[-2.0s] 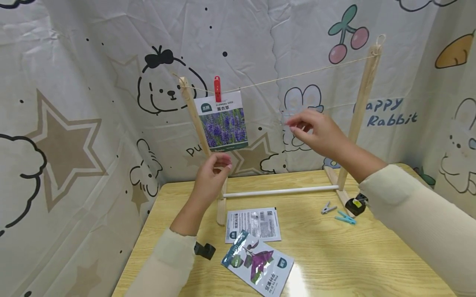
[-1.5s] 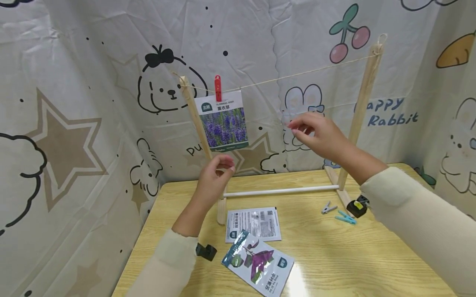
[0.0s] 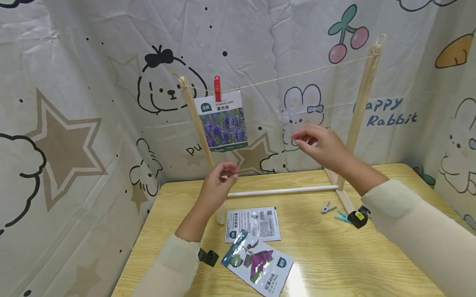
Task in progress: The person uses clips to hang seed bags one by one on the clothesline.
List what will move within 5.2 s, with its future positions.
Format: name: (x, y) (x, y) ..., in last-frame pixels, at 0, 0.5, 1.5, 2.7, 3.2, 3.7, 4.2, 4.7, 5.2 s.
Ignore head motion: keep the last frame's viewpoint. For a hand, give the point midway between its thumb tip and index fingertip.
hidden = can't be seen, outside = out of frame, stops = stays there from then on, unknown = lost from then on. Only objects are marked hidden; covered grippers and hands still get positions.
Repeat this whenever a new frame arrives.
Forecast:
left hand: (237, 170) (238, 173) (242, 182) (244, 189) (246, 193) (247, 197) (248, 199) (250, 203) (251, 208)
right hand: (292, 141) (295, 144) (300, 153) (305, 161) (308, 166) (311, 169) (312, 172) (314, 176) (315, 183)

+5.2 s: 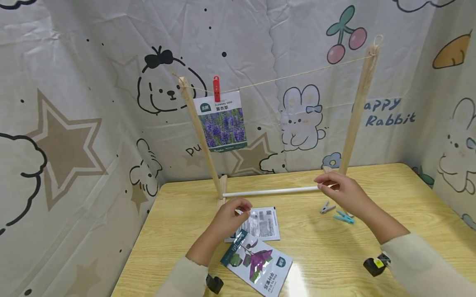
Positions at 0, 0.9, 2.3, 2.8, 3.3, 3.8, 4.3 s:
left hand: (250, 208) (253, 216) (257, 236) (257, 242) stops
right hand: (314, 183) (316, 193) (323, 209) (328, 209) (330, 211) stops

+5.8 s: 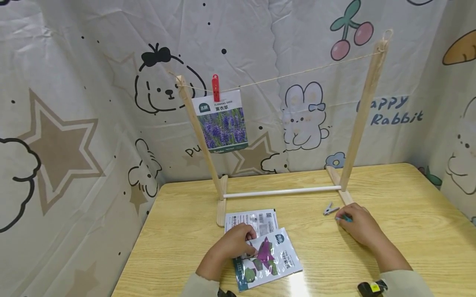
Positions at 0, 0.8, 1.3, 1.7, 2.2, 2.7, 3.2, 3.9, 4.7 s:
seed packet with purple leaf picture: (266, 258) (267, 250) (266, 244) (264, 241) (263, 238) (264, 234) (264, 231) (262, 225) (262, 219)
turquoise clothespin: (347, 219) (347, 216) (347, 215) (347, 215) (346, 214) (345, 216) (343, 219) (339, 217) (338, 213)
left hand: (254, 245) (255, 239) (255, 233) (253, 230) (251, 225) (250, 223) (250, 219) (249, 216) (249, 213)
right hand: (333, 217) (333, 214) (333, 213) (334, 213) (334, 211) (334, 211) (334, 209) (331, 204) (331, 200)

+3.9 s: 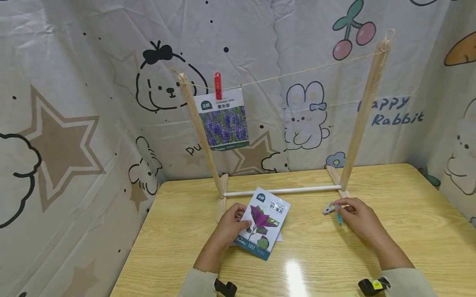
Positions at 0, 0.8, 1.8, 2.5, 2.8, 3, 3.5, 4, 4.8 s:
seed packet with purple leaf picture: (263, 224) (262, 218) (263, 214) (265, 213) (264, 213) (264, 211) (265, 208) (266, 206) (266, 202)
turquoise clothespin: (339, 216) (338, 212) (334, 210) (333, 209) (333, 208) (333, 207) (332, 205) (331, 203) (331, 200)
left hand: (249, 215) (249, 212) (250, 211) (251, 210) (250, 210) (250, 209) (250, 207) (251, 205) (252, 202)
right hand: (331, 203) (331, 200) (329, 199) (329, 197) (328, 196) (327, 196) (327, 194) (327, 193) (326, 189)

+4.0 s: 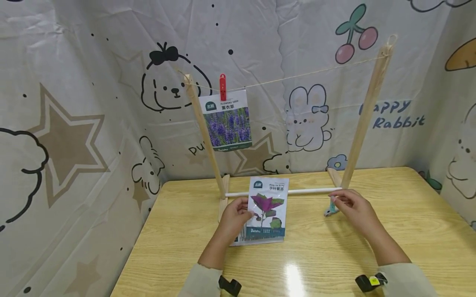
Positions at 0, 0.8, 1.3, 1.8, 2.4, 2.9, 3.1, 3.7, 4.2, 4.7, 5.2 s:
seed packet with purple leaf picture: (268, 207) (268, 203) (267, 198) (267, 195) (267, 190) (268, 188) (269, 187) (267, 180) (265, 177) (265, 174) (264, 171)
turquoise clothespin: (332, 205) (332, 201) (333, 197) (334, 194) (334, 190) (335, 188) (336, 187) (337, 183) (338, 181) (339, 179) (340, 176)
left hand: (253, 205) (253, 202) (253, 198) (252, 194) (252, 190) (254, 188) (254, 187) (251, 181) (249, 178) (248, 174) (249, 173)
right hand: (328, 195) (327, 191) (328, 187) (329, 184) (330, 181) (330, 178) (330, 177) (332, 174) (333, 172) (335, 170) (335, 167)

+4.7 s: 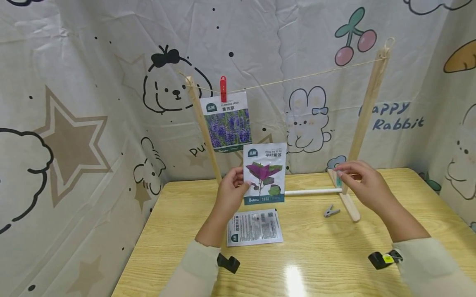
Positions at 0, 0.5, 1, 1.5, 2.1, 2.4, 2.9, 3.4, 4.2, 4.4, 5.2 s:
seed packet with purple leaf picture: (265, 174) (264, 171) (266, 170) (269, 169) (272, 165) (274, 161) (275, 155) (275, 150) (271, 142) (270, 140) (270, 135)
turquoise clothespin: (338, 180) (339, 176) (339, 171) (341, 166) (342, 162) (341, 160) (341, 157) (340, 156) (337, 149) (336, 147) (330, 135)
left hand: (249, 175) (249, 173) (250, 172) (252, 170) (255, 166) (256, 162) (257, 157) (257, 152) (253, 145) (252, 143) (252, 138)
right hand: (334, 171) (334, 168) (334, 164) (335, 159) (334, 155) (334, 153) (334, 151) (333, 149) (332, 143) (331, 141) (326, 131)

